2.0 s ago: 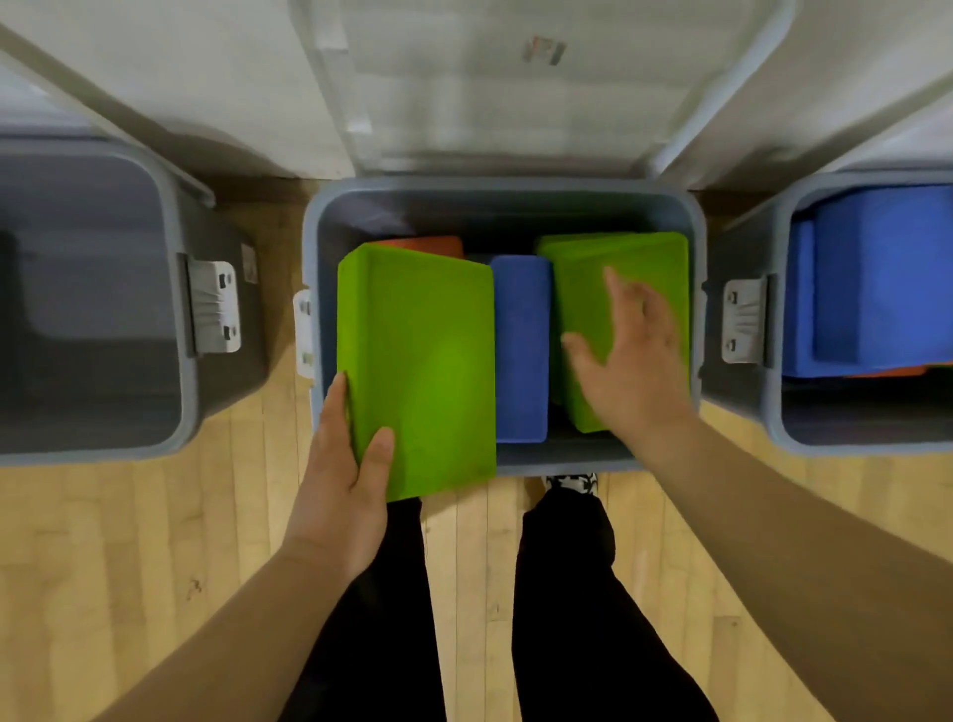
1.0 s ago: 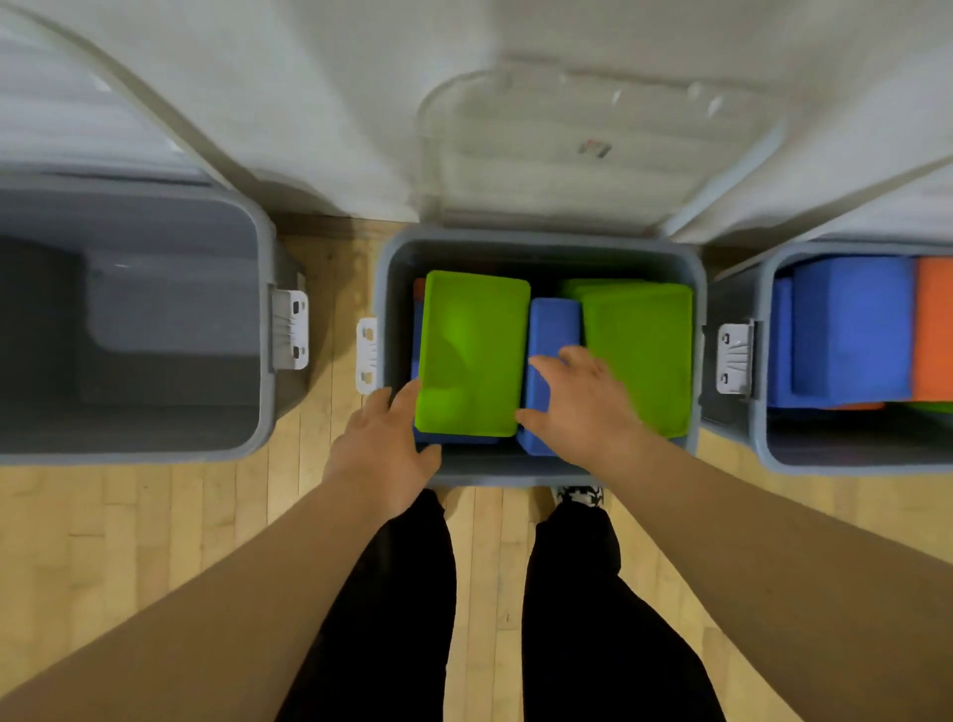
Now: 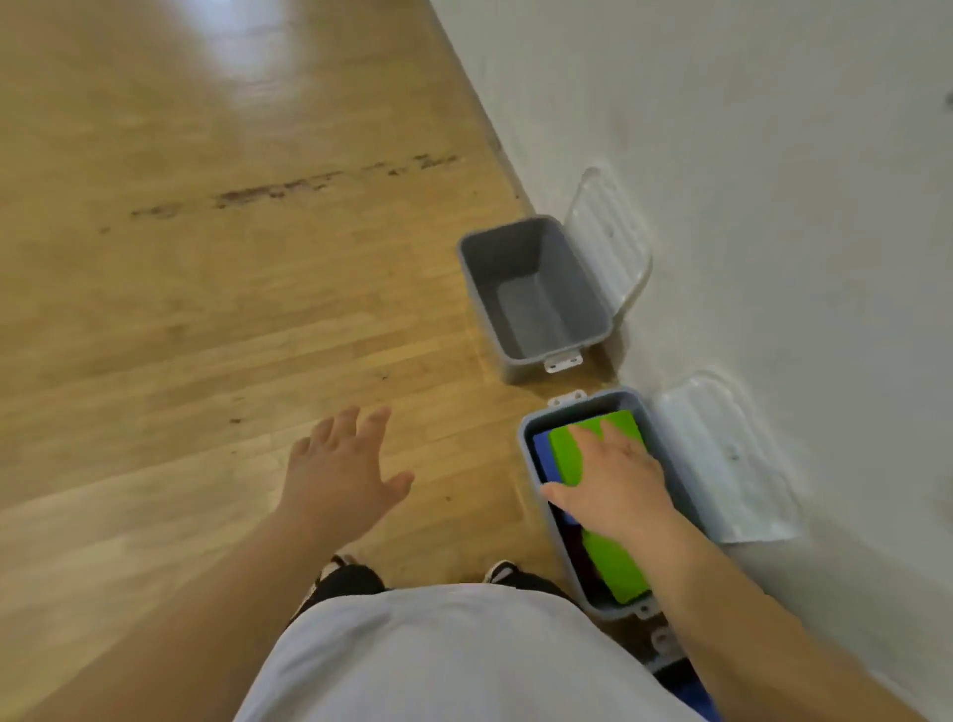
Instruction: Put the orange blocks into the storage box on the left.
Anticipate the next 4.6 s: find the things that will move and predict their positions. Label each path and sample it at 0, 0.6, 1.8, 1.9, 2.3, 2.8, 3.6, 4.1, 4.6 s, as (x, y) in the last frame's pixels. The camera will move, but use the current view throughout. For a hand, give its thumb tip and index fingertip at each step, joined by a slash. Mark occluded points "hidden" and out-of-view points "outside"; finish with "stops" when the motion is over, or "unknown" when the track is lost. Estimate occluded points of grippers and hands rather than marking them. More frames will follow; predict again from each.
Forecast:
left hand: (415, 466)/(384, 397) outside outside outside outside outside outside outside outside
right hand: (537, 481)/(573, 422) outside outside outside outside outside outside outside outside

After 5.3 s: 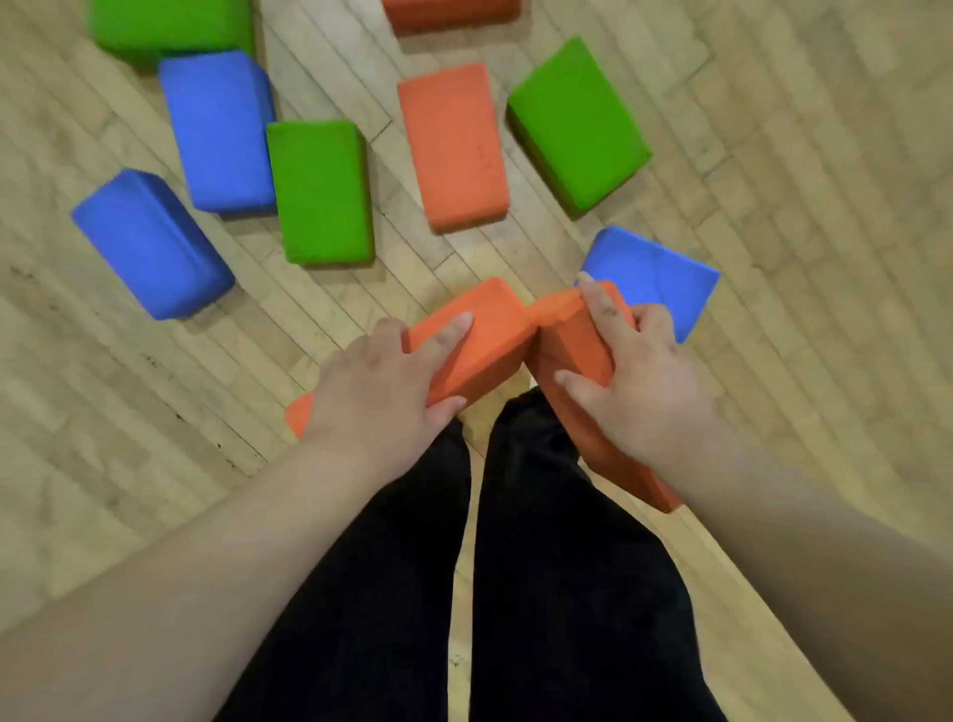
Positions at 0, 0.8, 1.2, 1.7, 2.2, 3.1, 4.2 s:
orange foam block: (447, 354) hidden hidden hidden hidden hidden outside
orange foam block with crease: (596, 390) outside hidden hidden hidden hidden outside

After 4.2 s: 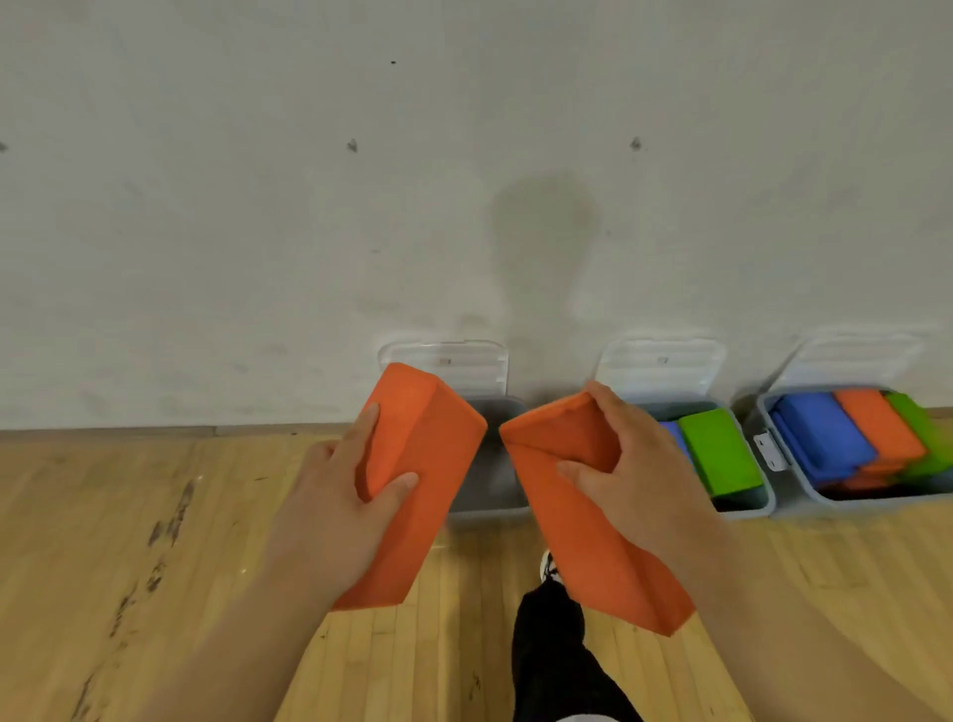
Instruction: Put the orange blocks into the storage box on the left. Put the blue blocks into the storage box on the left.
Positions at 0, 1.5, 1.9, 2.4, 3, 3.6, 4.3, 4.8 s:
orange foam block: (412, 473) (417, 481) (492, 471) (484, 475) (484, 475) hidden hidden hidden
orange foam block with crease: (588, 509) (437, 458) (437, 458) (437, 458) (437, 458) (437, 458) hidden hidden
left hand: (409, 469)/(363, 397) (394, 437)/(382, 432) (431, 460)/(417, 443) (412, 447)/(397, 422) (389, 378)/(357, 348) (521, 701)/outside unknown
right hand: (561, 461)/(594, 376) (423, 456)/(430, 447) (489, 454)/(511, 443) (462, 445)/(476, 421) (459, 365)/(464, 335) (507, 544)/(448, 518) unknown

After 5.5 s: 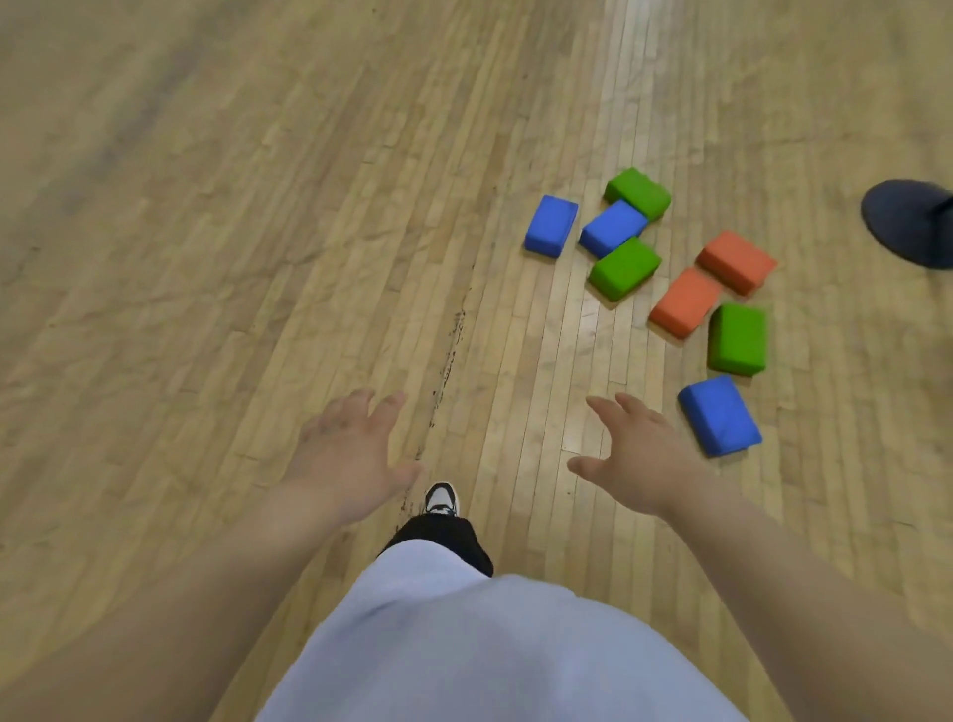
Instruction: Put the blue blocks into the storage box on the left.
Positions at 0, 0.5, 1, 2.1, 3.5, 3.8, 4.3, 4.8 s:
blue foam block: (551, 226) (551, 226) (551, 226) (552, 226) (561, 208) (590, 180) (651, 160) (626, 327)
blue foam block: (614, 229) (614, 229) (614, 229) (610, 224) (596, 213) (624, 187) (642, 195) (549, 402)
left hand: (424, 456)/(399, 384) (463, 239)/(450, 196) (576, 124)/(558, 97) (569, 220)/(566, 211) (566, 206)/(563, 190) (596, 175)/(596, 161) (650, 149)/(679, 151) (626, 332)/(700, 352)
right hand: (569, 458)/(593, 391) (582, 254)/(607, 219) (662, 124)/(670, 103) (598, 231)/(605, 207) (598, 209)/(599, 194) (624, 183)/(641, 173) (651, 187)/(687, 195) (589, 379)/(660, 433)

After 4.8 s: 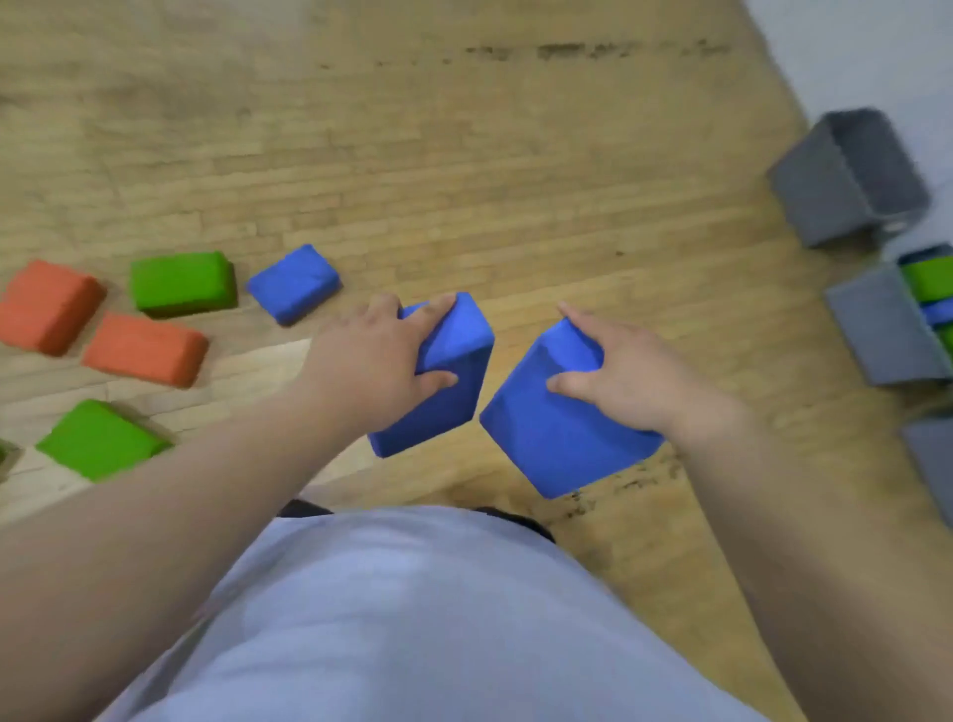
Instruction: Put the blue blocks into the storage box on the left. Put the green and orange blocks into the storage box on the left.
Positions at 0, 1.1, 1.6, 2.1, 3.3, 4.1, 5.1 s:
blue foam block: (439, 369) (940, 51) outside outside outside (850, 173) (850, 173)
blue foam block: (563, 414) outside outside outside outside (860, 207) (860, 207)
left hand: (461, 364)/(450, 283) outside outside outside outside (896, 136)/(903, 133) outside
right hand: (549, 379)/(561, 297) outside outside outside outside (903, 150)/(910, 160) outside

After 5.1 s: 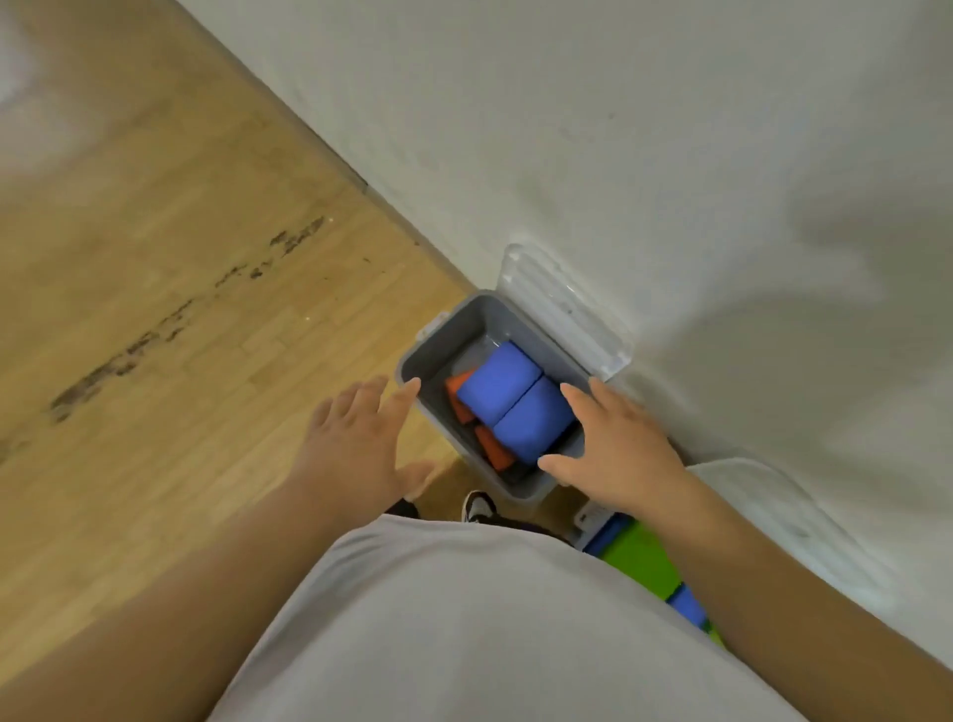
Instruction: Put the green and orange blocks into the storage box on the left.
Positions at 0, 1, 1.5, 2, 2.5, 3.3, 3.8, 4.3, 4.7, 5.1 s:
left hand: (433, 455)/(413, 371) outside outside outside unknown
right hand: (536, 453)/(564, 376) outside outside outside outside unknown

